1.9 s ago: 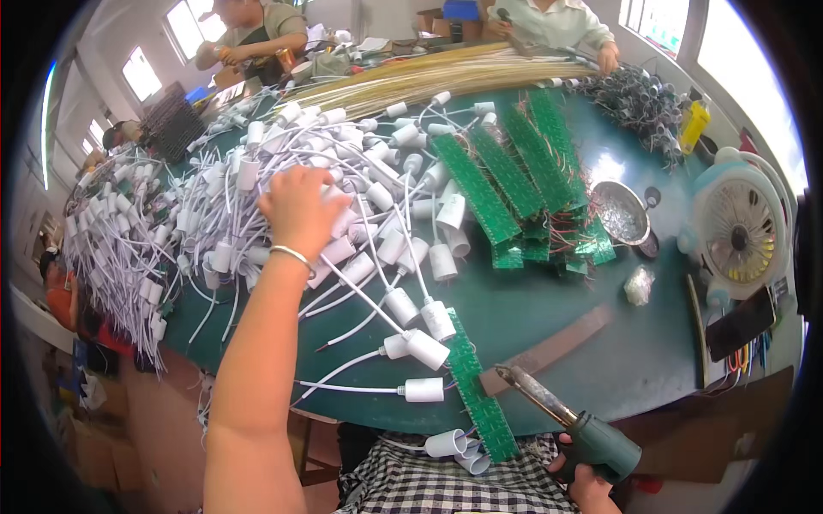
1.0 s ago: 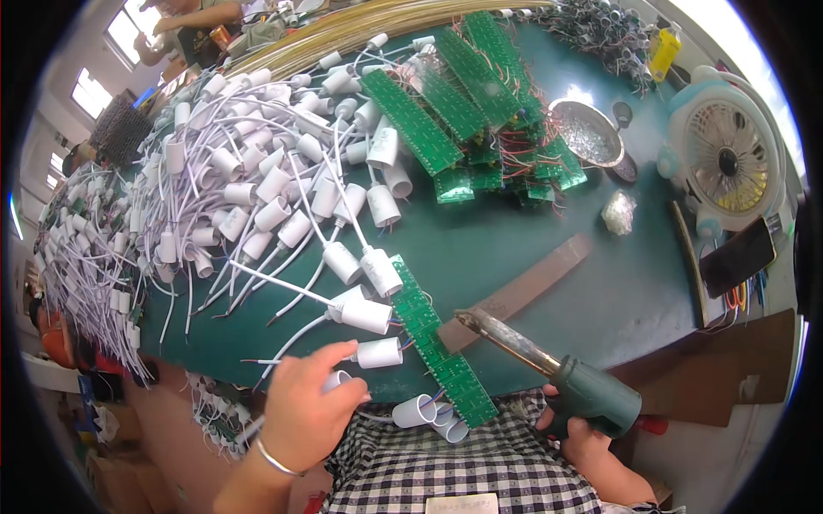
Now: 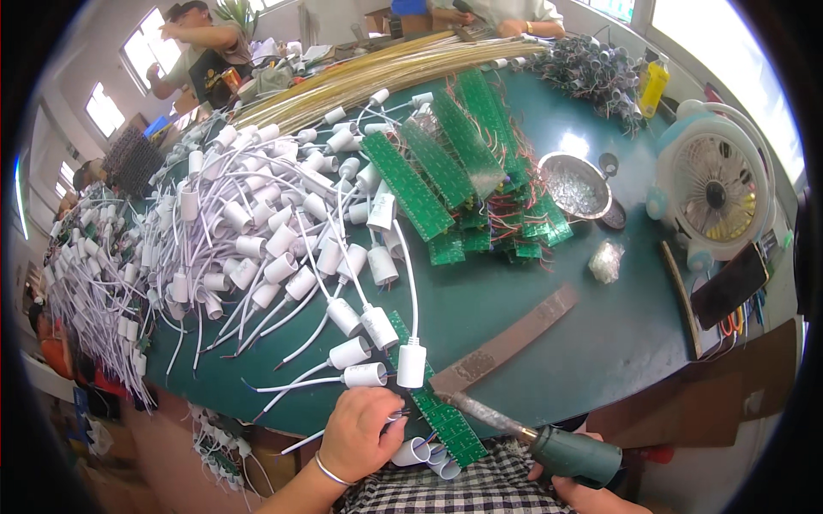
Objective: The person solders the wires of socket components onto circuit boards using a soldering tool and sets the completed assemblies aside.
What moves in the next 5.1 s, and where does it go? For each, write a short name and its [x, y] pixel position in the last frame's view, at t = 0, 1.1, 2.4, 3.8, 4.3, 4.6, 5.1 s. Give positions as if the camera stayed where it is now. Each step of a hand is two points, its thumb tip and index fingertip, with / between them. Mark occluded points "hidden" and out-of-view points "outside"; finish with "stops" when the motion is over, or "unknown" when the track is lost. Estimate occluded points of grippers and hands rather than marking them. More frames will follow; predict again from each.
green soldering gun: [566, 452] [547, 462] [554, 463] [583, 431] [589, 431] [588, 437] [574, 448]
white socket with cable: [386, 418] hidden [395, 416] [389, 392] stops
white socket with cable: hidden hidden hidden hidden [248, 221] [292, 332] [351, 393]
right hand: [552, 463]/[546, 442] [521, 482]/[531, 455] [513, 477]/[521, 451] [520, 421]/[505, 404] [542, 421]/[527, 407] [573, 448]/[557, 433] [554, 465]/[544, 447]

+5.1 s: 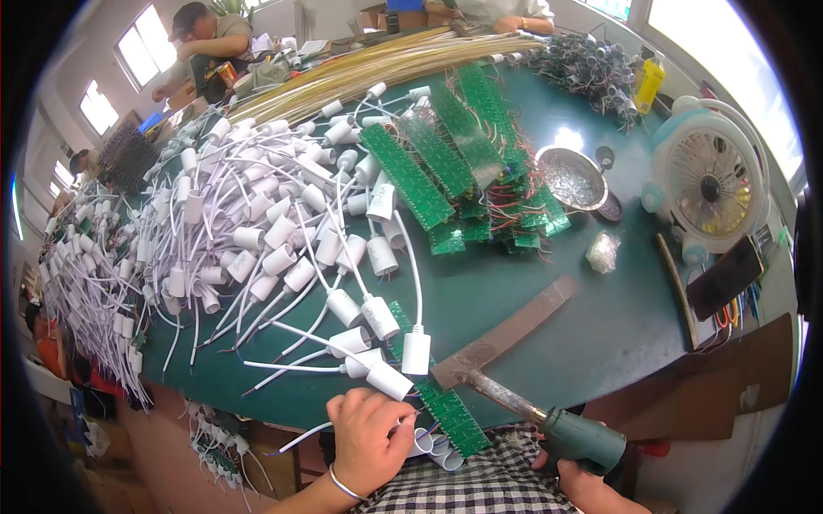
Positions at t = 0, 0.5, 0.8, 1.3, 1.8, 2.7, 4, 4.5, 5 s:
green soldering gun: [575, 437] [557, 457] [555, 460] [545, 468] [549, 460] [549, 458] [540, 308] [583, 303] [599, 300]
green circuit board with sockets: [435, 385] [435, 385] [435, 385] [435, 385] [435, 385] [435, 385] [431, 384] [392, 419] hidden
flat brown metal bar: [507, 334] [507, 334] [507, 334] [507, 334] [507, 334] [507, 334] [494, 333] [484, 303] [507, 298]
white socket with cable: [388, 380] [388, 380] [388, 380] [388, 380] [388, 380] [388, 380] [387, 372] [342, 366] [111, 457]
white socket with cable: [353, 383] [398, 422] [400, 421] [403, 420] [403, 421] [405, 421] [401, 419] [349, 417] outside
left hand: [411, 422]/[410, 415] [418, 420]/[415, 417] [418, 421]/[416, 417] [418, 417]/[414, 415] [418, 417]/[415, 416] [419, 417]/[417, 415] [416, 416]/[412, 414] [368, 422]/[373, 422] unknown
right hand: [556, 455]/[545, 437] [546, 469]/[540, 460] [540, 470]/[536, 465] [537, 483]/[534, 469] [538, 478]/[534, 467] [534, 473]/[535, 445] [538, 341]/[519, 298] [583, 327]/[568, 287] [601, 328]/[577, 291]

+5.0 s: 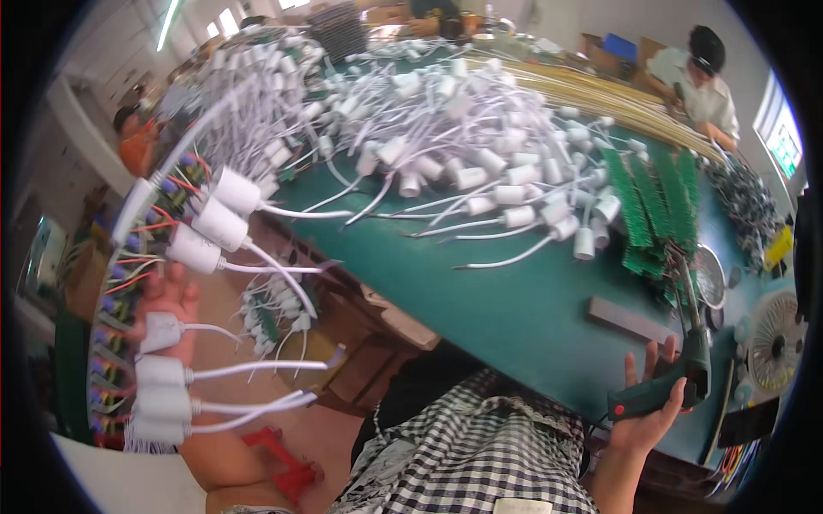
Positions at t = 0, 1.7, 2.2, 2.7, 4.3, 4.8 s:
green soldering gun: [692, 364] [716, 328] [757, 262] [741, 349] [705, 397] [693, 390]
green circuit board with red wires: [626, 199] [626, 199] [626, 199] [621, 209] [553, 339] [553, 339]
right hand: [685, 383]/[681, 351] [715, 347]/[711, 320] [755, 268]/[748, 253] [729, 364]/[730, 340] [686, 413]/[685, 394] [675, 407]/[673, 388]

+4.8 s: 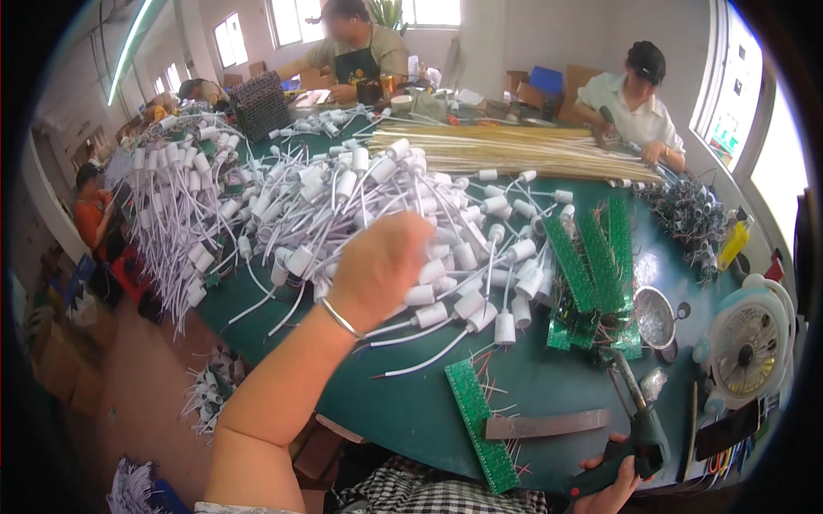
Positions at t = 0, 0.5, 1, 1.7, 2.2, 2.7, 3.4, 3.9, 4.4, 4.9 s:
green soldering gun: [646, 434] [627, 472] outside [559, 476] [558, 487] [555, 490] outside outside outside outside
white socket with cable: [422, 238] [448, 435] [450, 468] [489, 504] [486, 505] [485, 502] [456, 495] [455, 488] stops
left hand: [421, 255]/[428, 227] [445, 446]/[464, 418] [460, 471]/[464, 458] [499, 508]/[495, 498] [499, 511]/[500, 499] [496, 505]/[499, 496] [465, 497]/[466, 493] [465, 491]/[462, 489] stops
right hand: [627, 456]/[625, 435] [612, 490]/[609, 467] outside [506, 499]/[512, 487] [510, 497]/[510, 494] [501, 501]/[511, 486] outside outside outside outside

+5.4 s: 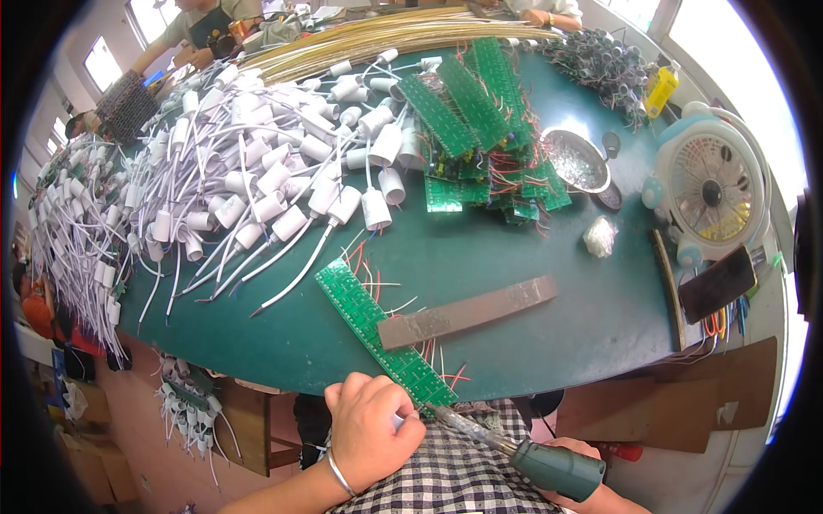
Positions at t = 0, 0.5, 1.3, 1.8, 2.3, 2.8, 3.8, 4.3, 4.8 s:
green soldering gun: [548, 465] [555, 464] [581, 418] [579, 423] [560, 453] [548, 456] [547, 453] [542, 451] [578, 437]
white socket with cable: hidden hidden [305, 213] [364, 352] [378, 413] stops
left hand: [410, 418]/[404, 419] [411, 416]/[403, 417] [319, 222]/[308, 208] [364, 359]/[367, 324] [394, 409]/[392, 404] stops
right hand: [527, 472]/[536, 450] [530, 472]/[541, 447] [551, 441]/[550, 409] [550, 445]/[541, 430] [523, 467]/[537, 431] [522, 469]/[532, 438] [524, 469]/[534, 434] [519, 462]/[526, 436] [552, 459]/[562, 414]

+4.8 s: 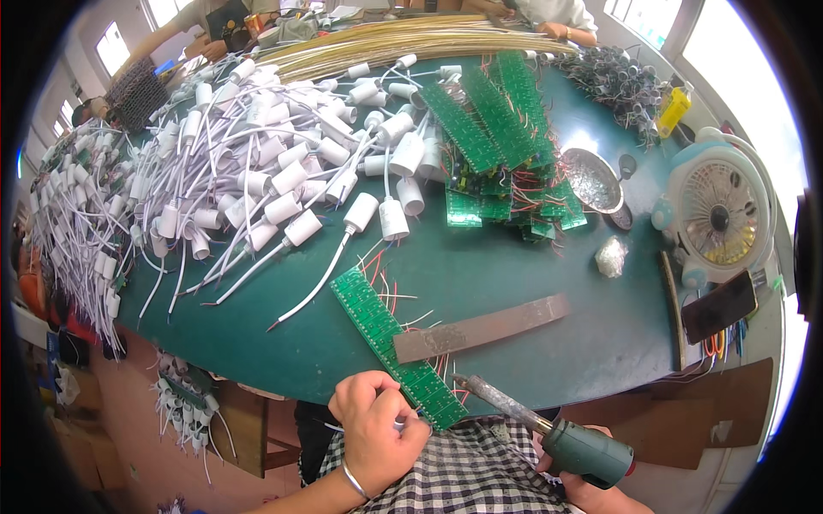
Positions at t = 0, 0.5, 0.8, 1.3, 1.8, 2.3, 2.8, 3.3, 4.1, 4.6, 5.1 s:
green soldering gun: [579, 450] [568, 341] [559, 310] [588, 346] [591, 348] [544, 379] [510, 397] [509, 394] [500, 383] [524, 380] [516, 385]
flat brown metal bar: [484, 329] [484, 329] [477, 336] [496, 355] stops
green circuit board with red wires: [396, 348] [396, 348] [404, 352] [420, 376] stops
white socket with cable: [414, 428] [414, 428] [414, 428] [405, 449] [405, 449] hidden hidden hidden hidden hidden hidden
white socket with cable: [361, 212] [361, 212] [361, 212] [361, 212] [369, 287] [350, 316] [352, 310] stops
right hand: [553, 471]/[564, 427] [570, 366]/[543, 331] [555, 337]/[537, 302] [583, 371]/[573, 335] [581, 378]/[573, 339] [520, 403]/[510, 373] [484, 422]/[505, 378] [479, 422]/[503, 376] [476, 411]/[496, 371] [496, 407]/[506, 374] [497, 402]/[500, 385]

